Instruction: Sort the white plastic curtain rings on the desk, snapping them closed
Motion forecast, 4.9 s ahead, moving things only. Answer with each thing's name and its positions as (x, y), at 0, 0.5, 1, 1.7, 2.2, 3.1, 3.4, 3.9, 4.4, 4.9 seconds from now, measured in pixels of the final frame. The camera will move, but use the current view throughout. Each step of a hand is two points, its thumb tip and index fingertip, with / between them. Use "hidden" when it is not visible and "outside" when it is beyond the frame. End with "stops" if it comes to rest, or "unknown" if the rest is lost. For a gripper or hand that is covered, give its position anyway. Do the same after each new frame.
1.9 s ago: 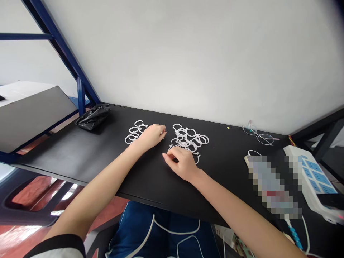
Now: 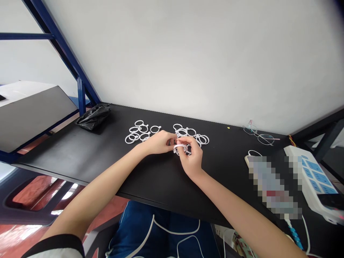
white plastic curtain ring: (180, 147) (182, 158) (180, 148) (172, 145) (173, 147) (175, 142) (179, 141) (176, 141) stops
left hand: (176, 147)/(174, 147) (182, 151)/(182, 157) (176, 150)/(176, 147) (177, 143)/(177, 146) (176, 145)/(175, 144) (179, 128)/(180, 138) (183, 138)/(186, 140) (183, 139)/(182, 139) (188, 147)/(184, 138) (189, 149)/(182, 143)
right hand: (181, 144)/(179, 142) (183, 143)/(186, 156) (177, 146)/(180, 154) (173, 148)/(178, 151) (173, 147)/(175, 142) (178, 145)/(180, 144) (184, 144)/(185, 142) (181, 145)/(182, 146) stops

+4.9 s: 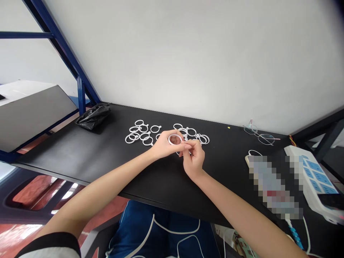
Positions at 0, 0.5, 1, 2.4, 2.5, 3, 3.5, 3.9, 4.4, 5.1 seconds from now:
white plastic curtain ring: (175, 140) (173, 141) (172, 141) (162, 133) (162, 133) (162, 131) (159, 132) (159, 132) (159, 132) hidden
white plastic curtain ring: hidden hidden hidden (176, 143) (176, 143) (176, 143) (176, 143) (177, 146) (177, 145) (175, 136)
left hand: (190, 148)/(182, 143) (183, 135)/(178, 145) (181, 132)/(174, 146) (173, 135)/(162, 132) (171, 134)/(161, 131) (169, 132)/(165, 129) (182, 144)/(180, 145) (182, 149)/(179, 147) (177, 149)/(177, 150) (183, 137)/(179, 135)
right hand: (184, 144)/(183, 147) (187, 144)/(182, 151) (182, 146)/(182, 155) (163, 161)/(175, 166) (162, 161)/(175, 166) (163, 160)/(175, 166) (158, 169)/(175, 173) (157, 171)/(175, 174) (157, 169)/(172, 174) (165, 157)/(174, 165)

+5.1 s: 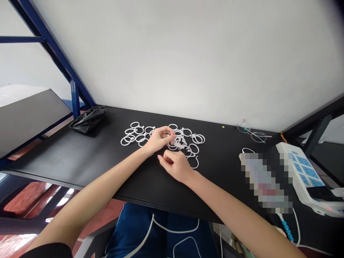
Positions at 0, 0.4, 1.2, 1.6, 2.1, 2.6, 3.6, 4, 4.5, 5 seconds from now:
white plastic curtain ring: (170, 137) (169, 135) (163, 131) (162, 125) (169, 131) (171, 135) (169, 136) (174, 141) stops
left hand: (178, 137)/(174, 136) (174, 130)/(172, 130) (169, 126)/(166, 127) (167, 125)/(162, 120) (175, 131)/(173, 127) (176, 132)/(173, 133) (174, 129)/(170, 132) (180, 141)/(173, 142) (179, 140)/(176, 142) (178, 139)/(174, 143)
right hand: (160, 157)/(170, 165) (165, 152)/(168, 158) (167, 148)/(170, 151) (171, 146)/(167, 145) (169, 147)/(168, 140) (171, 147)/(168, 145) (172, 148)/(171, 146) (169, 146)/(175, 136) (169, 145)/(175, 138) (171, 143)/(175, 141)

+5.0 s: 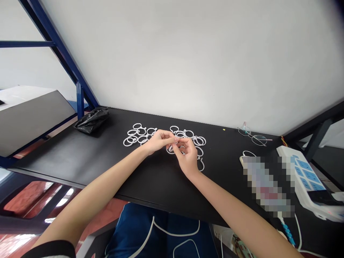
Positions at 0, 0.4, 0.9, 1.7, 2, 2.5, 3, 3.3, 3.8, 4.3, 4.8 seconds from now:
white plastic curtain ring: (175, 143) (175, 143) (175, 143) (169, 138) (167, 137) (167, 138) (166, 139) stops
left hand: (179, 140)/(175, 144) (178, 136)/(176, 136) (172, 146)/(179, 137) (176, 144)/(175, 139) (178, 144)/(175, 141) (178, 146)/(173, 140) (177, 139)/(169, 145) (177, 136)/(168, 146) (176, 137)/(167, 145) stops
right hand: (173, 144)/(177, 143) (176, 142)/(176, 141) (177, 143)/(176, 142) (175, 143)/(175, 144) (174, 144)/(173, 146) (175, 144)/(174, 145) (171, 147)/(171, 153) (169, 149)/(170, 156) stops

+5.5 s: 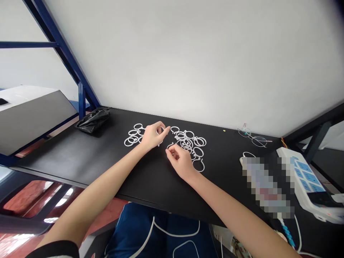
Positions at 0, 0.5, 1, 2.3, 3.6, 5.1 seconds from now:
white plastic curtain ring: (161, 132) (158, 135) (158, 134) hidden (153, 132) (153, 132)
white plastic curtain ring: (171, 149) (171, 149) (171, 149) (167, 150) (173, 139) (174, 142)
left hand: (170, 129)/(164, 134) (162, 134)/(158, 133) (160, 130)/(154, 135) (166, 140)/(167, 142) (175, 130)/(177, 137) (179, 139)/(178, 147)
right hand: (168, 151)/(169, 156) (168, 154)/(168, 155) (168, 156)/(167, 156) (168, 156)/(165, 154) (174, 148)/(174, 143) (171, 148)/(168, 151)

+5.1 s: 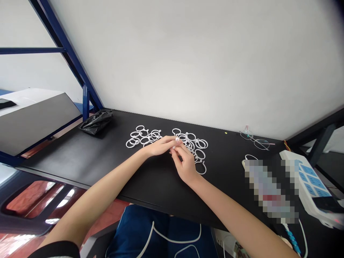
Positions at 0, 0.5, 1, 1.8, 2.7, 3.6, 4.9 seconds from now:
left hand: (181, 141)/(180, 149) (181, 139)/(179, 149) (181, 140)/(180, 149) (182, 141)/(179, 150) (181, 141)/(181, 149) (180, 136)/(182, 143) (177, 138)/(179, 140)
right hand: (173, 150)/(169, 153) (173, 150)/(170, 154) (173, 150)/(170, 153) (172, 150)/(170, 155) (172, 150)/(169, 154) (179, 146)/(180, 140) (173, 148)/(175, 149)

